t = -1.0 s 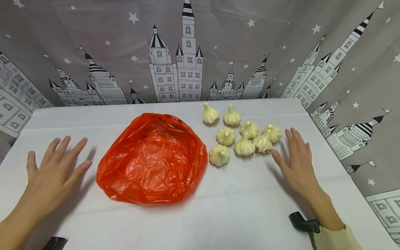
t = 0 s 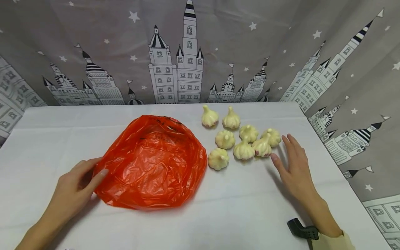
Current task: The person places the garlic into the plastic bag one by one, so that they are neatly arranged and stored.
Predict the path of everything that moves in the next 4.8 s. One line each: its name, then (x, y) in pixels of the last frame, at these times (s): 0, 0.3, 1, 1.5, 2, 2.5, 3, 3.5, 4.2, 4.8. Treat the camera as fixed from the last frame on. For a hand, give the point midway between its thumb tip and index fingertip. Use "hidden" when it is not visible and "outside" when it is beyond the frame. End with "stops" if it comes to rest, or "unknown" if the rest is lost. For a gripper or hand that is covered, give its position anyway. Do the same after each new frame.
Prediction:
white garlic bulb: (262, 147) (262, 147) (262, 147) (260, 148) (260, 148) (267, 142) (265, 136) (253, 131) (215, 122) (185, 119)
right hand: (269, 145) (270, 145) (266, 138) (260, 135) (261, 136) (268, 129) (266, 121) (252, 116) (213, 106) (180, 101)

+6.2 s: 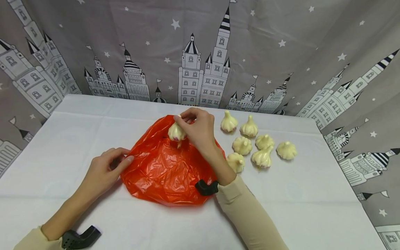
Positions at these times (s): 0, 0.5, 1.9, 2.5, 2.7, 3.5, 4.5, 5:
right hand: (170, 117) (169, 121) (173, 124) (198, 129) (206, 130) (245, 133) (261, 141) (255, 144)

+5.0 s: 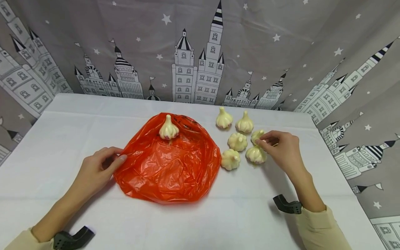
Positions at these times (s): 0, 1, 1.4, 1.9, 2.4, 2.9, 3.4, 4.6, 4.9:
white garlic bulb: (256, 154) (256, 152) (259, 149) (259, 139) (238, 131) (203, 128) (180, 129) (160, 145) (161, 144)
right hand: (250, 141) (248, 140) (254, 136) (256, 125) (234, 116) (196, 114) (171, 115) (150, 131) (154, 123)

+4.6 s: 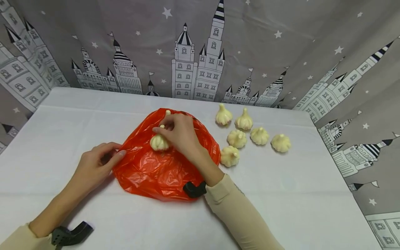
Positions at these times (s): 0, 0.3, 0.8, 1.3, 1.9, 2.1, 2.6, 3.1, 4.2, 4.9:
right hand: (149, 128) (154, 119) (156, 118) (167, 116) (200, 115) (213, 115) (247, 118) (276, 121) (274, 135) (271, 133)

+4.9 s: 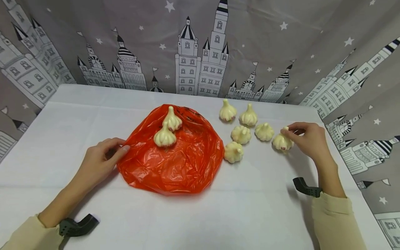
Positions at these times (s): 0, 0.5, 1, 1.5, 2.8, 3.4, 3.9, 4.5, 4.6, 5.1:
white garlic bulb: (283, 141) (286, 138) (283, 133) (278, 129) (220, 117) (199, 122) (186, 130) stops
right hand: (276, 130) (281, 126) (279, 121) (274, 116) (214, 104) (192, 108) (178, 119) (176, 120) (175, 119) (183, 108)

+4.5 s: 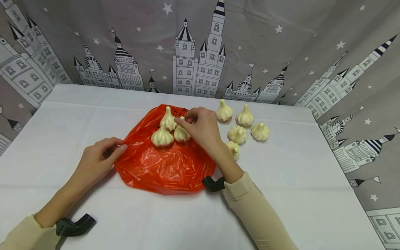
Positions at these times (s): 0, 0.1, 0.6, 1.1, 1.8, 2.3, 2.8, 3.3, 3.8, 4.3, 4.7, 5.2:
white garlic bulb: (260, 131) (260, 131) (260, 131) (260, 131) (260, 131) (260, 131) (260, 131) (262, 130) (262, 130) (262, 129) (264, 125) (255, 123)
right hand: (173, 121) (173, 119) (181, 109) (196, 109) (246, 110) (258, 112) (255, 123) (255, 118) (256, 119) (258, 118) (261, 113) (250, 109)

